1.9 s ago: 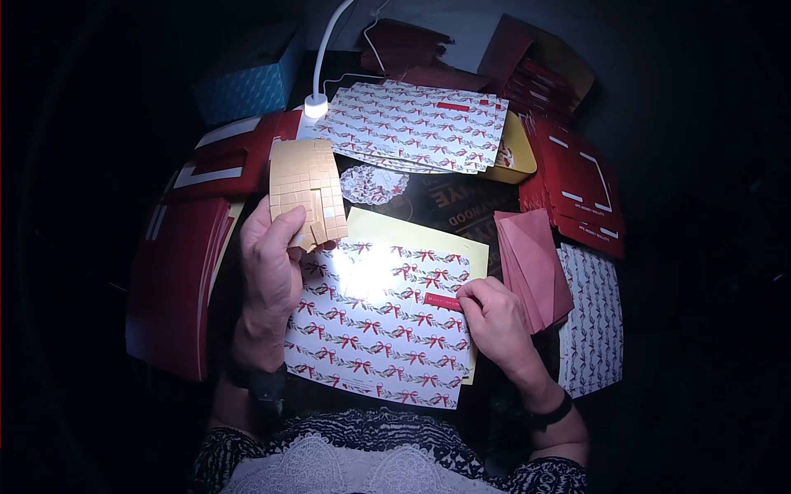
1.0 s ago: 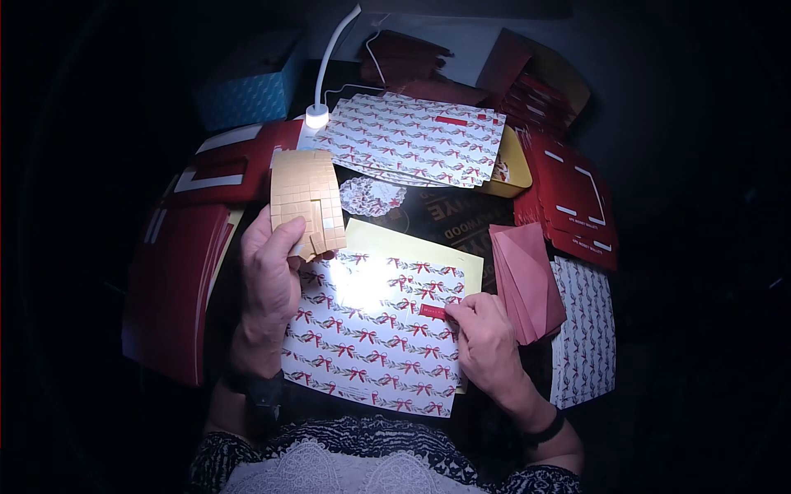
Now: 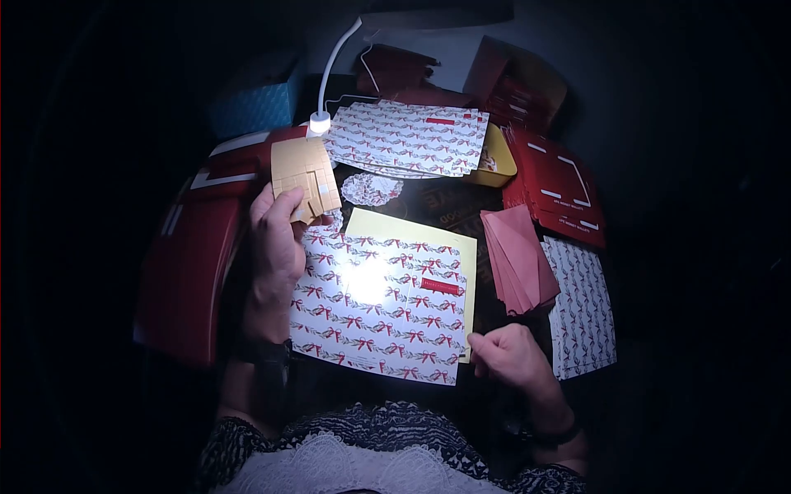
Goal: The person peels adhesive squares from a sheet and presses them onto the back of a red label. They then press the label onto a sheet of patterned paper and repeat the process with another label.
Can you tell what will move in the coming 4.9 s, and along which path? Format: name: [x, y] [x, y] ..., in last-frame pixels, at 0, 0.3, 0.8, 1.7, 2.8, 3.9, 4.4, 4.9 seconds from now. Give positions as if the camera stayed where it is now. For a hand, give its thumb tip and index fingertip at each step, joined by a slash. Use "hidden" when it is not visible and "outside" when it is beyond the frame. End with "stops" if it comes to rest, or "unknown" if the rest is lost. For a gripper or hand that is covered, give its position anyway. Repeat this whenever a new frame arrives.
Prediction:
tan sheet of adhesive squares: [304, 178] [305, 185] [259, 182] [235, 197] [273, 199] [365, 231] [376, 237] [387, 231]
bow-patterned paper sheet: [378, 306] [378, 310] [427, 258] [406, 126] stops
red label strip: [440, 287] [439, 289] [509, 227] [466, 102] [444, 103] stops
left hand: [293, 189]/[307, 170] [294, 194]/[310, 173] [250, 209]/[266, 187] [233, 215]/[247, 201] [284, 228]/[290, 210] [364, 250]/[382, 250] [371, 251]/[389, 244] [390, 278]/[399, 260]
right hand: [473, 335]/[476, 357] [450, 378]/[444, 394] [505, 333]/[502, 343] [488, 159]/[477, 153] [461, 254]/[447, 254] [405, 287]/[400, 285] [407, 293]/[406, 289] [417, 290]/[414, 281]

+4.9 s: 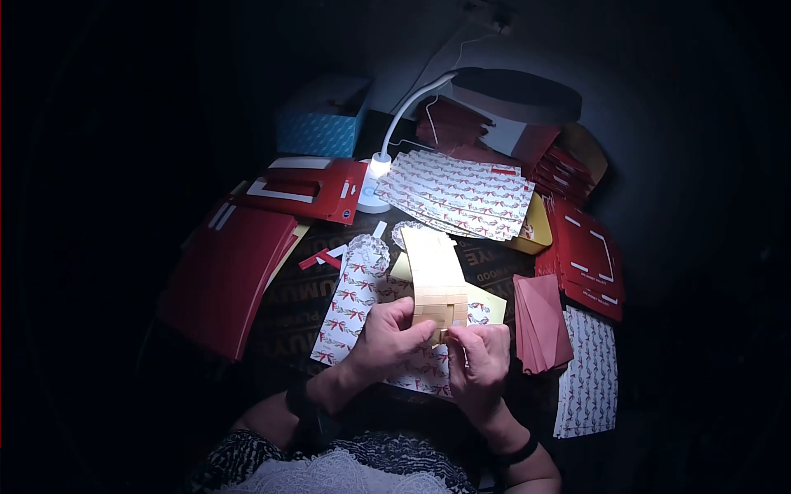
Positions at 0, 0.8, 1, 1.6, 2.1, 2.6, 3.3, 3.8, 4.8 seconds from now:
tan sheet of adhesive squares: [438, 283] [437, 281] [437, 280] [435, 279] [439, 290] [436, 287] [426, 287] [425, 291] [380, 267]
small adhesive square: hidden hidden hidden hidden hidden [442, 336] [459, 325] [443, 338] [475, 337]
left hand: [433, 325]/[442, 310] [434, 327]/[440, 309] [434, 327]/[439, 310] [433, 326]/[439, 305] [434, 324]/[442, 307] [433, 318]/[440, 303] [430, 310]/[434, 297] [434, 308]/[434, 292] [375, 283]/[382, 266]
right hand: [454, 339]/[454, 332] [448, 337]/[448, 335] [447, 340]/[447, 338] [448, 343]/[444, 327] [450, 345]/[448, 342] [449, 350]/[443, 344] [460, 332]/[464, 331] [445, 343]/[453, 337] [483, 341]/[479, 337]

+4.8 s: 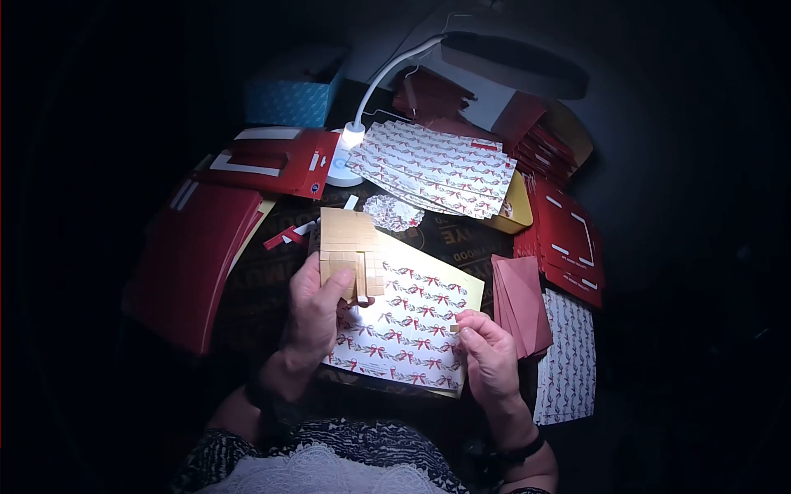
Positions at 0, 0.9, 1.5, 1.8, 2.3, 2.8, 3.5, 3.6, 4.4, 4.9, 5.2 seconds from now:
tan sheet of adhesive squares: [351, 252] [329, 244] [332, 247] [333, 248] [332, 250] [330, 249] [330, 247] [330, 249] [292, 244] [276, 246] [267, 251]
small adhesive square: [455, 327] [448, 297] [447, 296] [445, 294] [447, 295] [439, 297] hidden hidden hidden hidden hidden
left hand: [346, 270]/[354, 250] [325, 261]/[334, 246] [328, 262]/[338, 249] [326, 263]/[336, 249] [328, 265]/[338, 250] [326, 263]/[336, 248] [327, 264]/[335, 244] [326, 263]/[334, 246] [288, 262]/[297, 248] [270, 264]/[280, 241] [262, 265]/[271, 247]
right hand: [464, 332]/[459, 328] [450, 294]/[455, 299] [449, 294]/[453, 296] [449, 291]/[456, 288] [455, 296]/[458, 295] [442, 297]/[448, 295] [452, 292]/[455, 299] [461, 289]/[462, 299] [522, 211]/[521, 214] [522, 209]/[522, 211] [508, 189]/[502, 186]

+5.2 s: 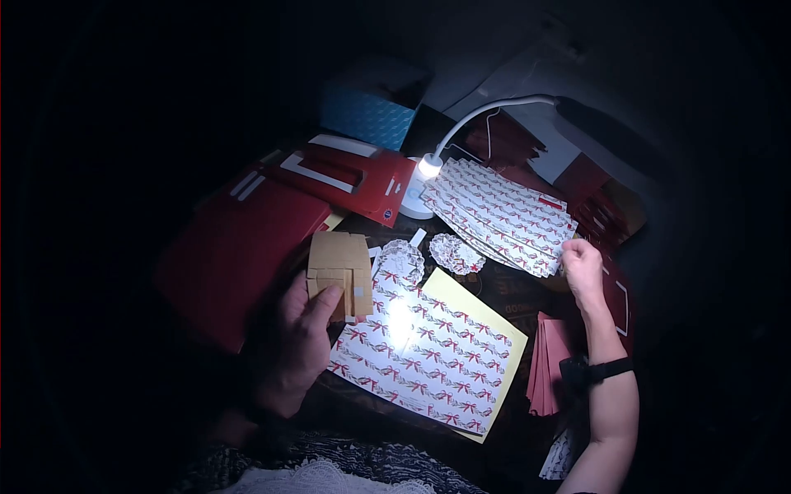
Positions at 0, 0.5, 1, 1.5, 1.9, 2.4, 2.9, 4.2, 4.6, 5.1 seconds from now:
tan sheet of adhesive squares: [340, 274] [420, 405] [385, 415] [377, 408] [376, 404] [376, 398] [376, 398] [393, 301] stops
red label strip: hidden hidden hidden hidden hidden [342, 260] [329, 223] [506, 288] [505, 310] [511, 337]
left hand: [333, 288]/[344, 271] [379, 412]/[409, 406] [327, 413]/[371, 406] [335, 407]/[376, 398] [336, 406]/[377, 399] [338, 402]/[379, 393] [342, 402]/[383, 390] [342, 344]/[371, 310] [350, 345]/[376, 312] [348, 338]/[370, 305]
right hand: [568, 252]/[563, 247] [423, 282]/[414, 268] [357, 265]/[365, 258] [356, 257]/[349, 252] [342, 262]/[347, 254] [338, 267]/[346, 256] [339, 227]/[333, 226] [508, 271]/[504, 275] [514, 291]/[510, 297] [523, 325]/[525, 329]

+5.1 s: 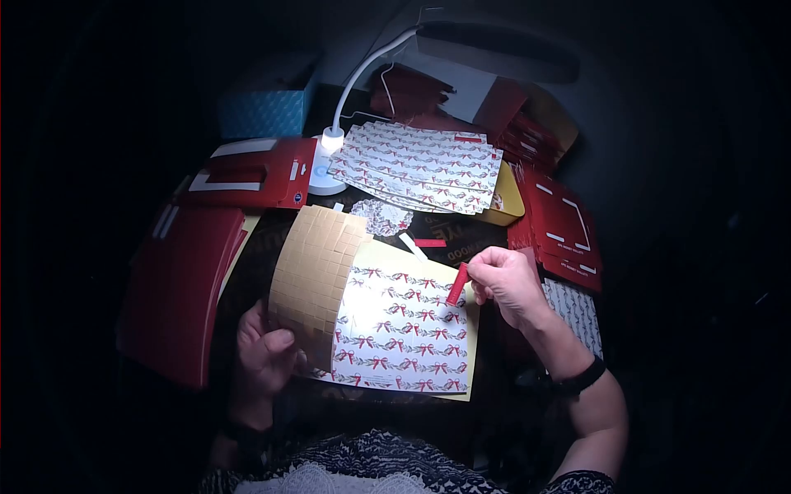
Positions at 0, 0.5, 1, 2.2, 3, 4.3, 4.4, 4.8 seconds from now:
red label strip: [459, 284] [466, 326] [458, 334] [444, 298] [443, 299] stops
right hand: [467, 268]/[471, 272] [482, 314]/[477, 309] [474, 329]/[471, 327] [457, 304]/[457, 294] [455, 305]/[455, 295] [454, 310]/[446, 298] [450, 312]/[441, 300] [460, 306]/[445, 295]

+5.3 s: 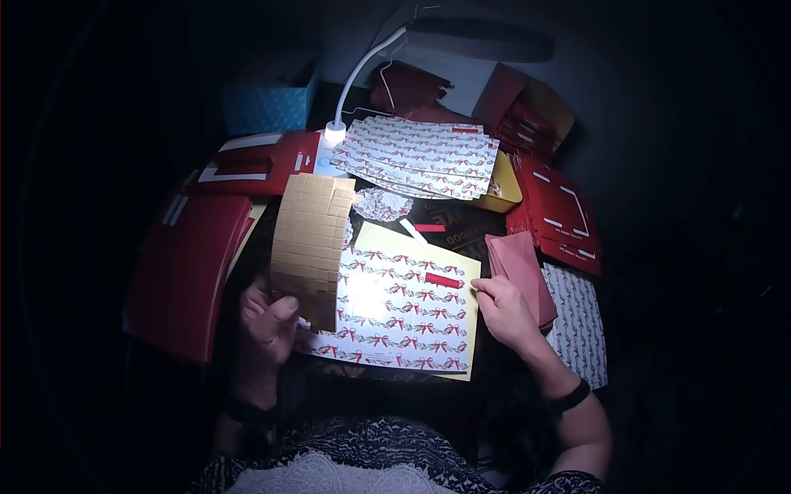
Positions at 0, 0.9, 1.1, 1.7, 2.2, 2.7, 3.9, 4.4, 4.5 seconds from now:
tan sheet of adhesive squares: [310, 249] [309, 196] [323, 188] [328, 189] [295, 185] [297, 195] [271, 188] [266, 193] [280, 190]
bow-patterned paper sheet: [384, 309] [377, 311] [376, 308] [377, 305] [385, 303] [406, 317] [442, 145] [415, 150] [415, 150]
red label strip: [442, 282] [443, 282] [442, 279] [445, 277] [449, 279] [466, 282] [499, 127] [448, 126] [448, 126]
left hand: [288, 303]/[298, 267] [287, 242]/[297, 213] [300, 230]/[309, 202] [303, 228]/[318, 200] [270, 226]/[279, 196] [273, 235]/[284, 205] [261, 238]/[270, 212] [255, 232]/[262, 206] [270, 234]/[279, 208]
right hand: [482, 292]/[475, 283] [459, 352]/[460, 324] [454, 375]/[454, 344] [465, 357]/[467, 350] [488, 356]/[488, 349] [487, 354]/[495, 328] [521, 183]/[515, 186] [496, 169]/[494, 164] [474, 174]/[469, 176]

